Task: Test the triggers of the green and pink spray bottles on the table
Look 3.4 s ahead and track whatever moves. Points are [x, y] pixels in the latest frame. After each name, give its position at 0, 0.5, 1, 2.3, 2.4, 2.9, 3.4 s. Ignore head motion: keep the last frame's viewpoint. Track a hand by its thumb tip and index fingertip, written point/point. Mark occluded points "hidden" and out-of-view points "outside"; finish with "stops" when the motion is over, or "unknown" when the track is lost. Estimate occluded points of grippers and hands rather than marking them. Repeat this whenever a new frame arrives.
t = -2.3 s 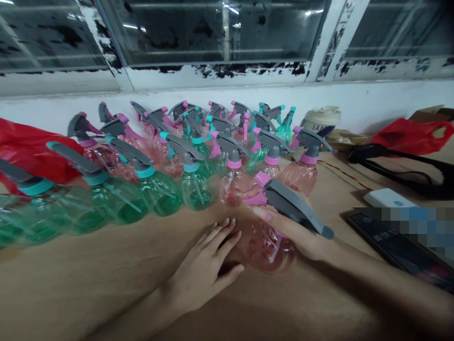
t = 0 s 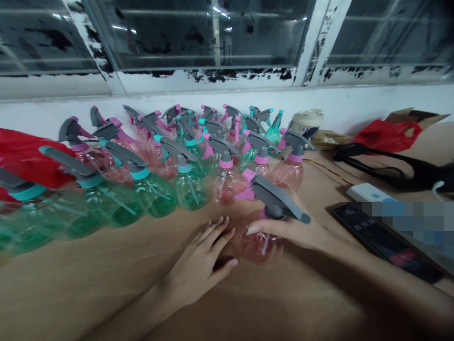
pink spray bottle with grey trigger head: [265, 225] [293, 230] [356, 182] [322, 168] [322, 168] [322, 168] hidden
left hand: [235, 260]/[235, 231] [236, 252]/[236, 229] [264, 250]/[266, 232] [251, 259]/[255, 236] [242, 262]/[246, 239] outside/[112, 305] outside
right hand: [246, 223]/[254, 221] [293, 236]/[288, 226] [362, 175]/[356, 172] [340, 196]/[344, 177] [332, 206]/[333, 187] [180, 276]/[174, 280] [75, 291]/[64, 292]

